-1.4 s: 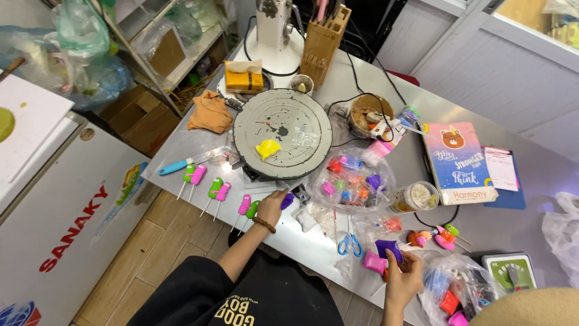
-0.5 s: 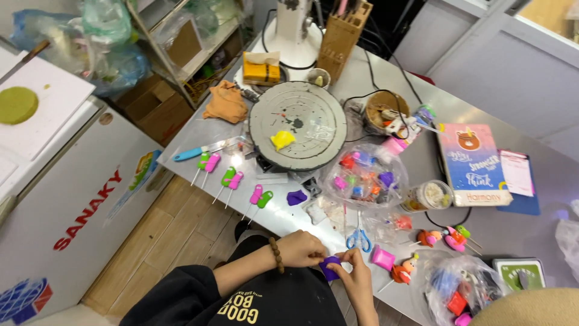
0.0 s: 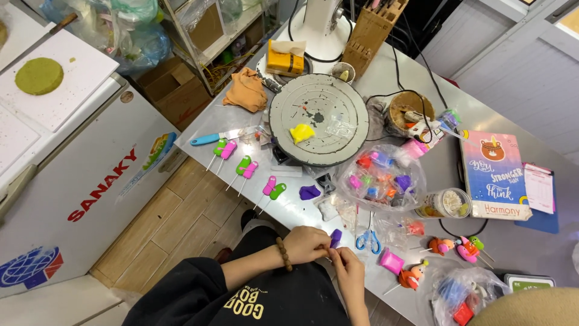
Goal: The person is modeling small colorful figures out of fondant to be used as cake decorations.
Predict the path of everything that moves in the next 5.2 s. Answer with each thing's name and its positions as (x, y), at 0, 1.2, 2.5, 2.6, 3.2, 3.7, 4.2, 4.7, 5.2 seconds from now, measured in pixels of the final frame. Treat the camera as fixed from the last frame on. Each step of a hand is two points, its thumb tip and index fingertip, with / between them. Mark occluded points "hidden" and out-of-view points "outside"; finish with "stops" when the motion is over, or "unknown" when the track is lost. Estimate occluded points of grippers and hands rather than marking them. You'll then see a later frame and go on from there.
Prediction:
purple fondant packet in clear wrapper: (335, 239) (332, 254) (332, 250) (334, 249) (335, 242) (341, 243) (342, 241) (342, 249) (345, 252)
left hand: (326, 253)/(320, 250) (330, 256)/(325, 258) (331, 251)/(324, 256) (332, 250)/(325, 255) (328, 237)/(321, 240) (326, 238)/(325, 232) (329, 235)/(340, 231) (325, 250)/(344, 237) (337, 244)/(349, 243)
right hand: (332, 252)/(330, 259) (338, 254)/(333, 264) (335, 250)/(332, 263) (336, 249)/(332, 260) (336, 246)/(339, 260) (321, 255)/(349, 227) (337, 247)/(346, 240) (340, 256)/(343, 252) (355, 248)/(349, 247)

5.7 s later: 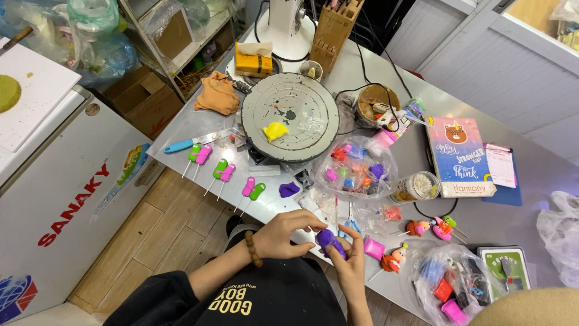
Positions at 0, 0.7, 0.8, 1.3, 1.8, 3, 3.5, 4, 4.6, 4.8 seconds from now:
purple fondant packet in clear wrapper: (329, 243) (339, 252) (339, 251) (320, 247) (357, 236) (342, 241) (342, 243) (373, 218) (353, 179) (353, 179)
small purple fondant piece: hidden (321, 247) (319, 246) (298, 231) (274, 217) (310, 231) (323, 240) (271, 192) (302, 225) (295, 221)
left hand: (309, 247)/(325, 228) (326, 264)/(329, 250) (326, 261)/(327, 253) (307, 244)/(307, 239) (278, 199)/(280, 217) (330, 250)/(335, 232) (334, 248)/(331, 241) (283, 190)/(291, 190) (308, 205)/(310, 188) (282, 185)/(284, 176)
right hand: (328, 249)/(340, 227) (325, 255)/(339, 243) (327, 254)/(333, 243) (322, 253)/(320, 250) (362, 240)/(358, 238) (346, 242)/(344, 253) (349, 242)/(340, 246) (377, 219)/(373, 222) (311, 217)/(310, 199) (291, 231)/(298, 206)

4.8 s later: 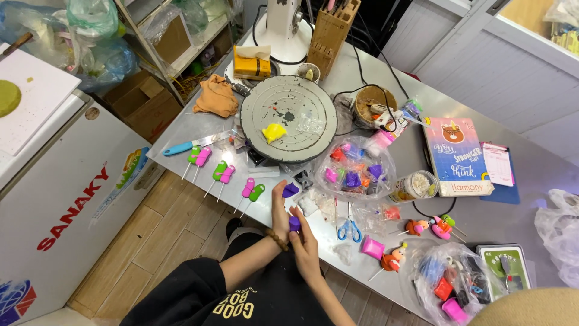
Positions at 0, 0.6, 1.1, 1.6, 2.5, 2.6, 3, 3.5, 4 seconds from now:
purple fondant packet in clear wrapper: (353, 179) (353, 179) (353, 179) (359, 176) (337, 263) (338, 264) (341, 259) (334, 259) (369, 261)
purple fondant lump: (290, 190) (284, 190) (299, 191) (299, 187) (303, 194) stops
left hand: (281, 187)/(283, 178) (258, 186)/(263, 185) (294, 194)/(286, 187) (296, 191)/(287, 178) (327, 259)/(325, 262) (329, 260)/(326, 261) (319, 256)/(320, 253) (322, 261)/(327, 251) (295, 202)/(298, 201)
right hand: (290, 232)/(297, 208) (284, 190)/(283, 185) (317, 191)/(315, 184) (349, 181)/(359, 182) (341, 262)/(339, 268) (342, 262)/(337, 265) (337, 264)/(344, 257) (328, 259)/(338, 258) (374, 263)/(377, 269)

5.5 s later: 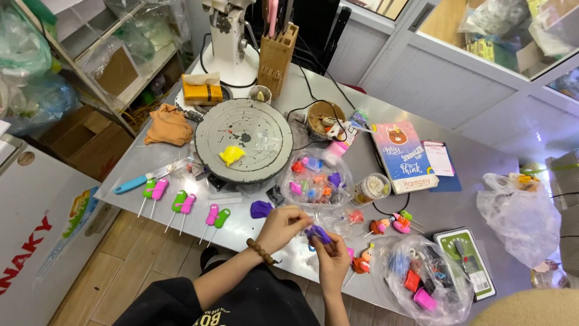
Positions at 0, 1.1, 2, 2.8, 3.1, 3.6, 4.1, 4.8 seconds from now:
purple fondant packet in clear wrapper: (318, 235) (327, 253) (313, 253) (300, 263) (310, 253) (314, 198) (313, 171) (313, 171)
long pack of multicolored fondant: (347, 134) (347, 134) (347, 134) (347, 134) (347, 134) (347, 134) (344, 136) (412, 158)
left hand: (311, 223)/(309, 225) (300, 237)/(299, 237) (307, 244)/(302, 244) (308, 252)/(298, 251) (306, 237)/(301, 239) (304, 193)/(305, 200) (288, 199)/(289, 201) (362, 202)/(362, 176)
right hand: (315, 242)/(320, 234) (341, 244)/(338, 241) (320, 249)/(320, 247) (309, 247)/(308, 250) (319, 235)/(319, 238) (352, 152)/(343, 156) (348, 142)/(349, 148) (394, 182)/(407, 173)

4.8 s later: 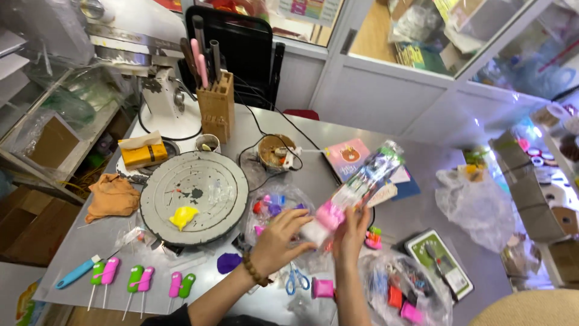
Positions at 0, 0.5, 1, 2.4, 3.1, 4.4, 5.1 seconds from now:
long pack of multicolored fondant: (356, 191) (338, 255) (296, 272) (335, 225) (323, 176) stops
light pink fondant packet: hidden hidden (285, 302) (213, 293) (245, 284) outside outside
left hand: (316, 247)/(312, 218) (299, 281)/(303, 266) (277, 278)/(272, 278) (200, 279)/(204, 274) (237, 286)/(230, 293) outside outside/(271, 314)
right hand: (350, 212)/(361, 199) (317, 279)/(340, 257) (296, 294)/(302, 263) (343, 229)/(339, 228) (240, 298)/(241, 293) outside outside/(285, 305)

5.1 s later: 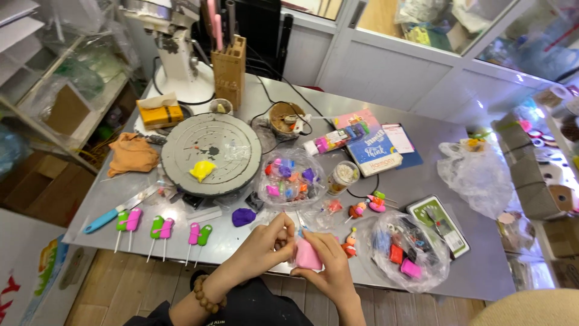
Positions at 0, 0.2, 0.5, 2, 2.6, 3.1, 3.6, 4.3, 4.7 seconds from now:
light pink fondant packet: (308, 255) (290, 258) (302, 259) (287, 251) (280, 253) (290, 251) (279, 260) (314, 263) (307, 238)
left hand: (293, 249)/(291, 237) (278, 250)/(275, 233) (255, 239)/(249, 226) (277, 264)/(280, 244) (279, 266)/(279, 248) (286, 264)/(285, 252) (275, 265)/(276, 263) (243, 227)/(246, 204) (260, 233)/(246, 199)
right hand: (290, 275)/(302, 233) (278, 266)/(284, 240) (292, 256)/(291, 255) (293, 259)/(300, 253) (282, 264)/(290, 270) (301, 253)/(305, 261) (292, 264)/(293, 269) (319, 256)/(319, 264) (318, 240)/(306, 238)

